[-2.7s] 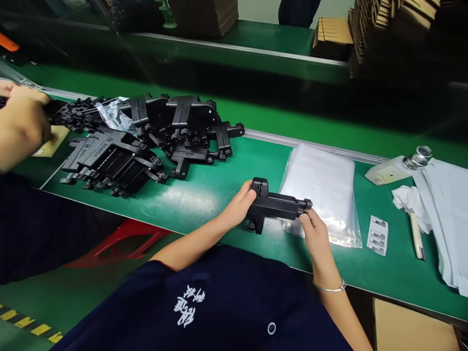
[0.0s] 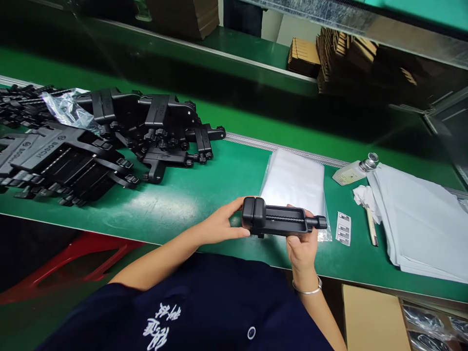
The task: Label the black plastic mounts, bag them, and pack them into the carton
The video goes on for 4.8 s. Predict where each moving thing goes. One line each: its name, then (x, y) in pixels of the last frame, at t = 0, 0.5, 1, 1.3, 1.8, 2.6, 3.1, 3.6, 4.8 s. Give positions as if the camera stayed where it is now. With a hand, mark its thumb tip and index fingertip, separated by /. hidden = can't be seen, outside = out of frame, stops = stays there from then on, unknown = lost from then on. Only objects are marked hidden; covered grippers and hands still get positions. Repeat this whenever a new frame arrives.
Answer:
black plastic mount: (278, 218) (262, 213) (245, 216) (243, 214) (234, 200) (241, 199) (241, 199) (244, 199) (228, 208)
small sheet of labels: (344, 228) (344, 228) (344, 228) (344, 228) (341, 227) (298, 225) (300, 224) (335, 216) (336, 221)
small barcode sticker: hidden hidden hidden hidden hidden hidden (318, 238) hidden (239, 213)
left hand: (252, 231)/(258, 199) (241, 197)/(250, 204) (241, 190)/(252, 196) (240, 188)/(246, 189) (229, 184)/(225, 173) (305, 225)/(303, 221) (303, 215)/(302, 219) (252, 195)/(259, 182) (227, 209)/(233, 193)
right hand: (290, 235)/(298, 211) (286, 215)/(283, 213) (256, 235)/(265, 218) (306, 222)/(308, 209) (342, 234)/(347, 236) (305, 232)/(305, 225) (329, 238)/(327, 239) (338, 224)/(357, 214) (245, 206)/(248, 212)

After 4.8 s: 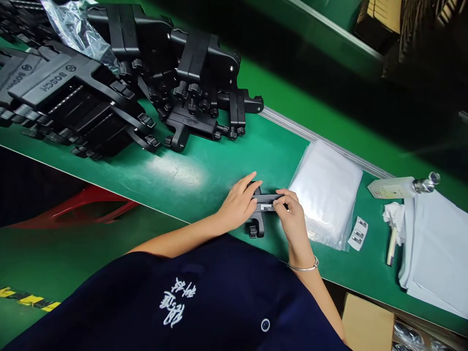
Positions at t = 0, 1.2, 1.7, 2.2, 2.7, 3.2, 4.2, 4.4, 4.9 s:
black plastic mount: (262, 203) (265, 206) (271, 207) (270, 208) (349, 251) (347, 255) (358, 229) (338, 225) (270, 229)
small barcode sticker: (266, 207) (267, 209) (272, 210) (270, 211) hidden hidden hidden hidden (269, 228)
clear plastic bag: (326, 193) (326, 193) (326, 193) (326, 193) (326, 190) (332, 193) (261, 149) (262, 145) (266, 157)
left hand: (253, 199)/(262, 184) (253, 224)/(262, 211) (267, 221)/(275, 213) (237, 177)/(244, 179) (308, 204)/(306, 202) (311, 193)/(304, 196) (262, 179)/(266, 168) (255, 174)/(254, 178) (264, 188)/(263, 192)
right hand: (275, 201)/(277, 209) (280, 210)/(280, 192) (278, 214)/(277, 197) (284, 224)/(291, 205) (331, 255)/(350, 251) (331, 260)/(354, 259) (340, 239)/(323, 226) (323, 239)/(317, 224) (281, 242)/(282, 223)

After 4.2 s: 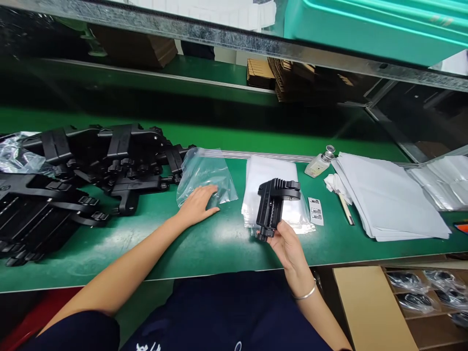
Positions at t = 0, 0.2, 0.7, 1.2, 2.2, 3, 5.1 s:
black plastic mount: (272, 205) (264, 209) (227, 240) (225, 232) (233, 208) hidden hidden
clear plastic bag: (205, 179) (203, 176) (206, 184) (201, 189) (222, 202) (246, 224) hidden
left hand: (216, 203)/(218, 192) (207, 201)/(209, 205) (217, 209)/(218, 213) (212, 211)/(220, 204) (269, 235)/(273, 233) (250, 232)/(263, 224) (271, 251)/(274, 243)
right hand: (278, 219)/(267, 216) (268, 226)/(265, 217) (245, 248)/(241, 231) (243, 242)/(240, 226) (256, 228)/(252, 211) unknown

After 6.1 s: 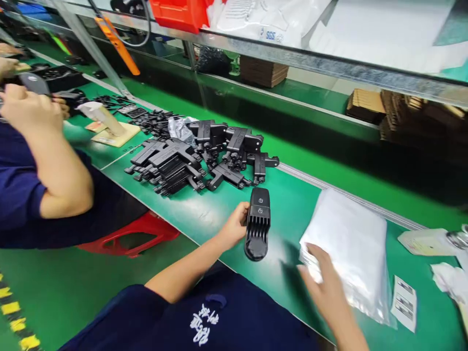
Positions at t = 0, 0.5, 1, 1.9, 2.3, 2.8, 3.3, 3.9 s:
black plastic mount: (257, 222) (288, 242) (293, 249) (307, 266) (295, 250) (289, 248) (289, 248) (288, 242)
left hand: (258, 224)/(257, 210) (290, 232)/(289, 233) (292, 237)/(287, 231) (289, 271)/(305, 248) (291, 251)/(291, 226) (286, 240)/(283, 223) (290, 239)/(285, 224) (284, 220)/(284, 218)
right hand: (289, 264)/(297, 240) (307, 273)/(309, 246) (330, 271)/(324, 261) (309, 273)/(315, 247) (333, 282)/(336, 253) (333, 271)/(329, 262) (332, 271)/(327, 257) (322, 260)/(317, 258)

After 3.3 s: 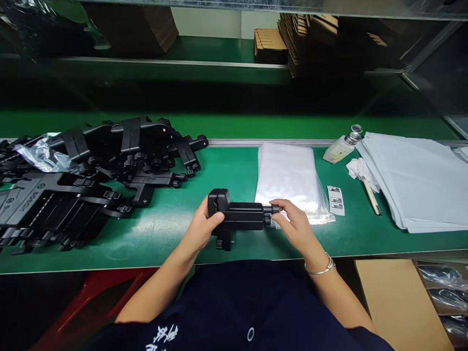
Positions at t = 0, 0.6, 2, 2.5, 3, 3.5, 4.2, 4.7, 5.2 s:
black plastic mount: (238, 215) (236, 210) (231, 202) (259, 215) (250, 217) (247, 218) (229, 219) (225, 210) (219, 208)
small sheet of labels: (336, 200) (336, 200) (336, 200) (336, 200) (336, 200) (336, 200) (336, 200) (334, 199) (345, 201)
left hand: (224, 211)/(224, 198) (215, 196)/(225, 192) (208, 183)/(225, 191) (253, 219)/(252, 177) (243, 207)/(248, 182) (224, 219)/(233, 191) (223, 195)/(226, 189) (216, 192)/(215, 187) (213, 187)/(225, 188)
right hand: (273, 213)/(268, 205) (264, 210)/(263, 209) (246, 222)/(247, 206) (263, 221)/(259, 202) (273, 212)/(262, 200) (278, 220)/(276, 199) (298, 207)/(296, 197) (340, 207)/(341, 209) (350, 206)/(350, 199)

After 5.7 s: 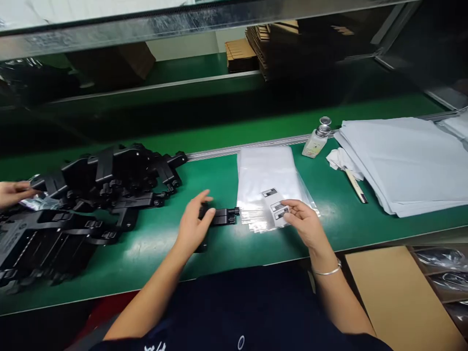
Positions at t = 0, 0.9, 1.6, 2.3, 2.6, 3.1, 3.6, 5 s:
black plastic mount: (216, 217) (207, 220) (208, 221) (205, 226) (203, 227) (202, 227) (208, 225) hidden
small sheet of labels: (276, 207) (268, 220) (308, 197) (280, 204) (280, 204) (280, 204) (280, 204) hidden
small barcode sticker: hidden (282, 217) (309, 180) (219, 224) (219, 225) (217, 225) (220, 224) hidden
left hand: (215, 210)/(211, 193) (260, 219)/(264, 212) (196, 216)/(202, 201) (208, 224)/(212, 209) (208, 224)/(211, 209) (205, 226)/(209, 211) (213, 244)/(222, 231) (263, 201)/(263, 203)
right hand: (282, 213)/(280, 203) (282, 222)/(280, 223) (302, 196)/(311, 185) (223, 216)/(226, 223) (223, 216)/(225, 222) (223, 218)/(225, 223) (230, 224)/(223, 208) unknown

